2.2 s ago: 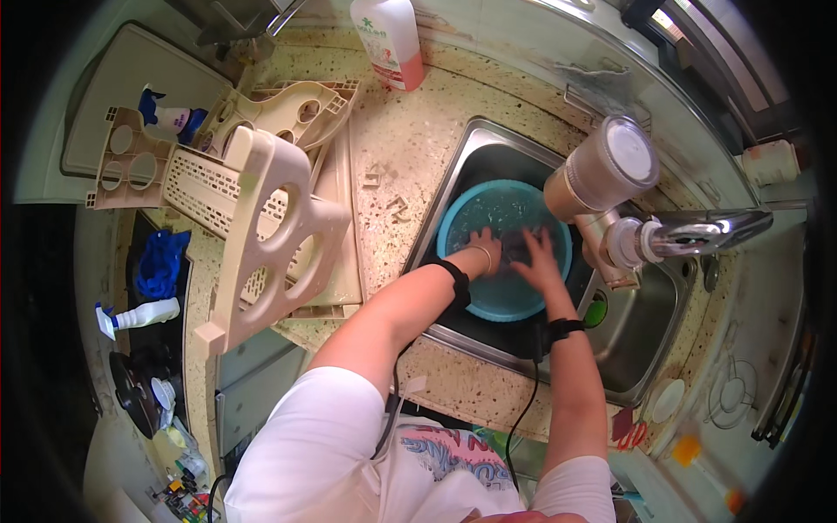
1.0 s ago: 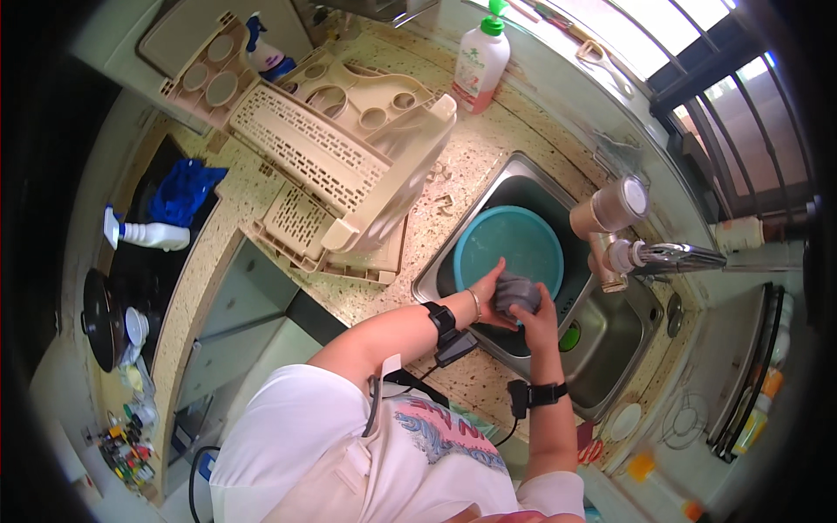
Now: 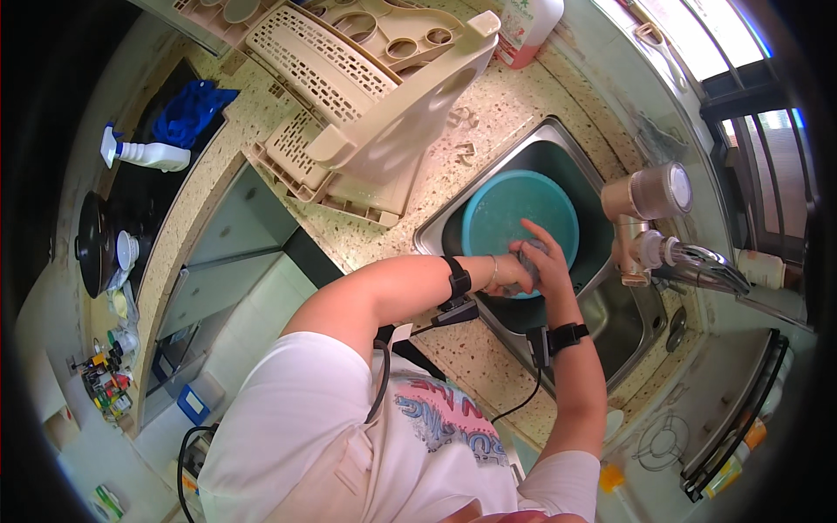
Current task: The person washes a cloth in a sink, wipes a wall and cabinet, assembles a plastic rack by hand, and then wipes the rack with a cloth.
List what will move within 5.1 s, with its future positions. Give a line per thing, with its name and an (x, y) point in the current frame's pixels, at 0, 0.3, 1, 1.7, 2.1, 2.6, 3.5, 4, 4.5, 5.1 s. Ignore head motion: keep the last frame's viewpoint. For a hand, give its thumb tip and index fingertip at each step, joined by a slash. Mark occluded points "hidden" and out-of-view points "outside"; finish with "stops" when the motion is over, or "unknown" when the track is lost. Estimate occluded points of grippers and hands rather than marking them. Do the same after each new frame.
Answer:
gray cleaning cloth: (530, 260) (530, 261) (547, 300) (527, 259) (521, 267) (510, 250) (194, 364) (149, 434) (89, 404) hidden
left hand: (531, 290)/(529, 279) (534, 284)/(537, 274) (550, 304)/(560, 314) (535, 275)/(535, 249) (511, 278)/(512, 258) (504, 260)/(506, 234) (196, 385)/(181, 370) (139, 439)/(135, 429) (83, 401)/(74, 395) (135, 420)/(131, 424)
right hand: (525, 244)/(522, 219) (535, 237)/(531, 219) (558, 274)/(559, 266) (536, 221)/(529, 210) (548, 245)/(545, 236) (570, 265)/(578, 248) (224, 374)/(225, 364) (149, 432)/(150, 425) (76, 380)/(80, 401) unknown

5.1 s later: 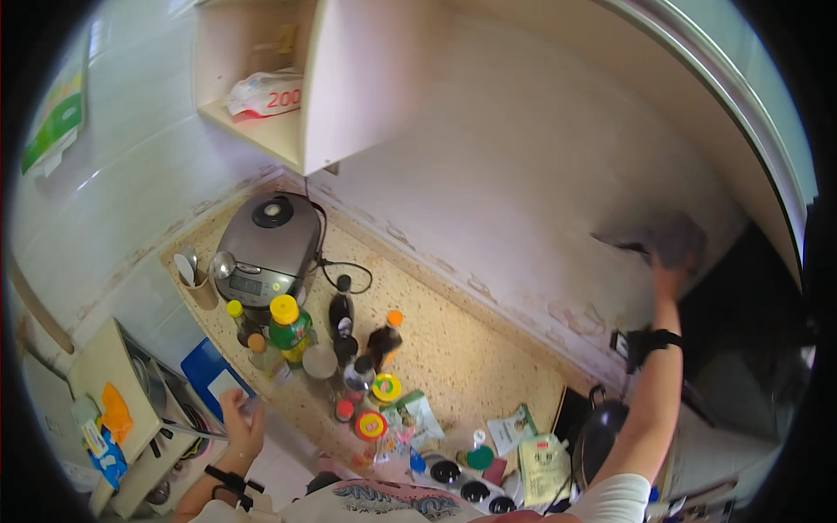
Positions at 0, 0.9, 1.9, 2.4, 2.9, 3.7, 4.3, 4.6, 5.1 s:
gray cleaning cloth: (664, 238) (435, 176) (635, 278) (606, 289) (511, 333) hidden hidden hidden hidden
left hand: (256, 409)/(239, 388) (294, 415)/(286, 405) (290, 405)/(289, 385) (286, 413)/(278, 392) (287, 410)/(289, 393) (314, 395)/(305, 387) (320, 395)/(309, 389) (323, 394)/(310, 389) (316, 395)/(307, 387)
right hand: (660, 243)/(685, 233) (437, 188)/(437, 172) (605, 263)/(618, 268) (583, 298)/(605, 295) (514, 323)/(506, 319) (270, 168)/(259, 154) (243, 204)/(236, 194) (254, 200)/(248, 190) (291, 189)/(286, 176)

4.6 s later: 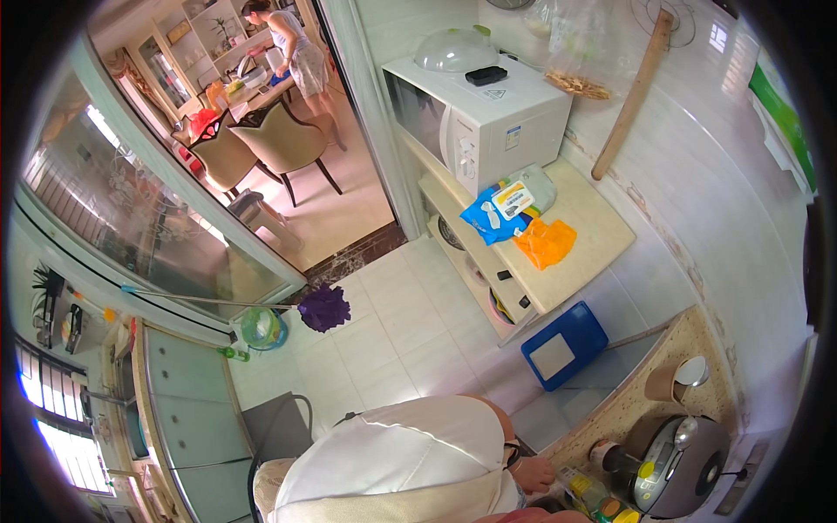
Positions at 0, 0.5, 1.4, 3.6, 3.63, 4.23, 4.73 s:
left hand: (529, 492)/(539, 485) (531, 487)/(542, 483) (503, 480)/(510, 475) (521, 491)/(531, 489) (522, 490)/(531, 488) (517, 488)/(526, 486) (503, 475)/(512, 473)
right hand: (729, 457)/(739, 443) (723, 493)/(735, 480) unknown

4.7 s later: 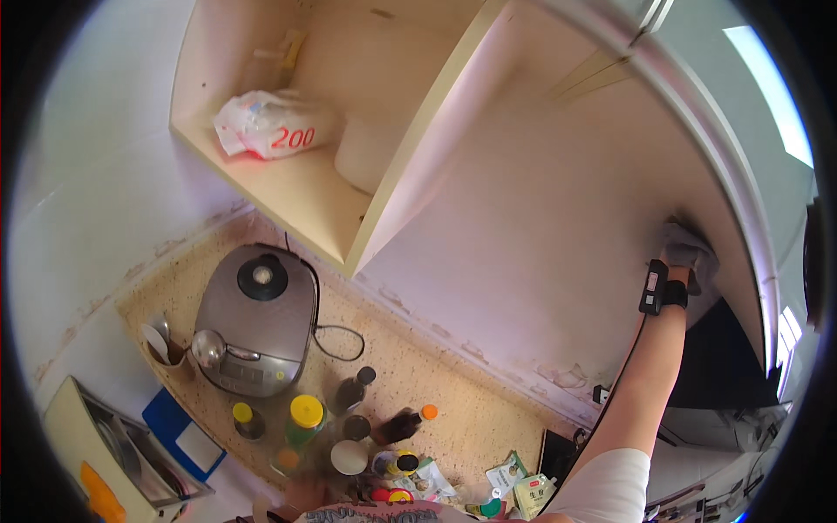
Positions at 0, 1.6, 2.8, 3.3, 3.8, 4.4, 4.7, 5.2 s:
gray cleaning cloth: (688, 254) (547, 395) (396, 389) (534, 433) (457, 404) (494, 434) (530, 445) (502, 460)
left hand: (324, 490)/(318, 483) (321, 494)/(320, 480) outside/(290, 518) (276, 522)/(269, 520) (289, 510)/(283, 509) (293, 502)/(287, 495) (295, 503)/(291, 494) (314, 493)/(311, 479)
right hand: (669, 227)/(674, 215) (547, 393)/(550, 388) (381, 402)/(372, 380) (522, 433)/(530, 418) (432, 414)/(428, 391) (490, 460)/(483, 437) (520, 456)/(528, 437) (486, 476)/(484, 466)

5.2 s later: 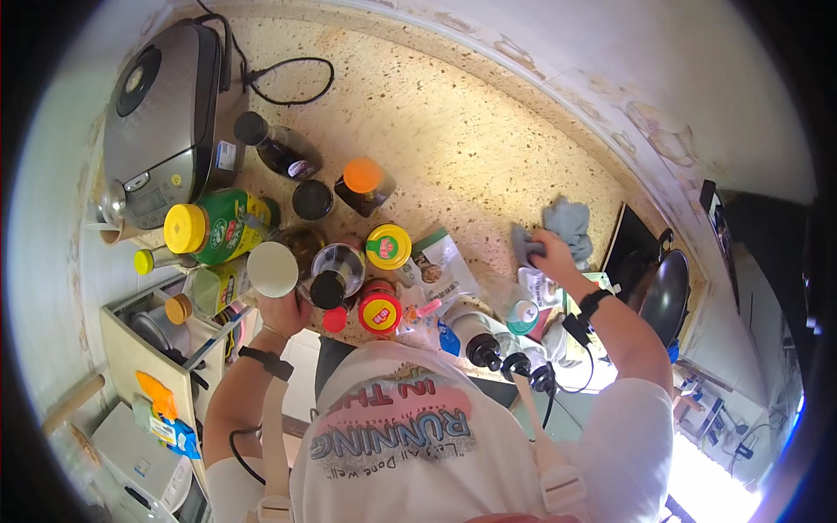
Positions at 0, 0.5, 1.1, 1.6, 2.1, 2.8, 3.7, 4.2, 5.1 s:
gray cleaning cloth: (557, 233) (584, 209) (610, 212) (582, 226) (693, 392) (517, 450) (600, 454) (558, 488) (561, 490)
left hand: (307, 294)/(300, 277) (300, 291)/(294, 276) (304, 298)/(296, 280) (302, 281)/(294, 273) (306, 271)/(299, 262) (434, 378)/(435, 372) (560, 445)/(562, 440) (570, 459)/(571, 452) (549, 500)/(549, 500)
right hand: (533, 254)/(532, 237) (593, 214)/(593, 197) (600, 222)/(616, 209) (596, 221)/(607, 213) (702, 411)/(715, 402) (520, 455)/(528, 450) (596, 453)/(603, 450) (552, 492)/(562, 488) (571, 483)/(575, 479)

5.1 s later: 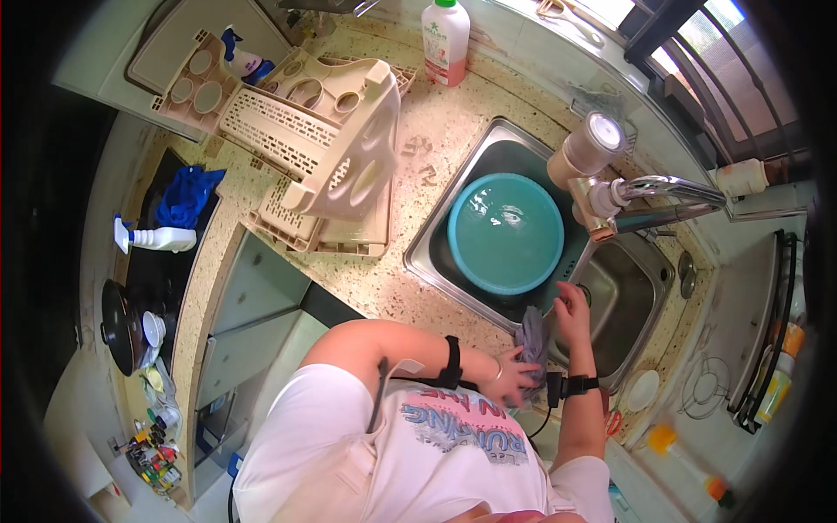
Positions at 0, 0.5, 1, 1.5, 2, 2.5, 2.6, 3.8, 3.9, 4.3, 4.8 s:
gray cleaning cloth: (531, 350) (520, 238) (499, 237) (510, 244) (493, 247) (516, 264) (518, 272) (595, 269) (585, 283) (542, 396) (536, 391)
left hand: (505, 405)/(528, 393) (513, 266)/(529, 240) (485, 240)/(490, 221) (510, 213)/(501, 222) (486, 216)/(495, 233) (524, 258)/(501, 235) (530, 277)/(531, 269) (509, 317)/(511, 278) (514, 318)/(517, 274) (531, 406)/(564, 382) (522, 201)/(526, 202)
right hand: (557, 298)/(559, 281) (559, 292)/(564, 272) (502, 253)/(500, 228) (511, 229)/(519, 223) (504, 227)/(504, 221) (523, 248)/(523, 242) (520, 251)/(520, 247) (617, 263)/(617, 255) (603, 280)/(604, 269) (643, 249)/(669, 234) (648, 224)/(667, 214)

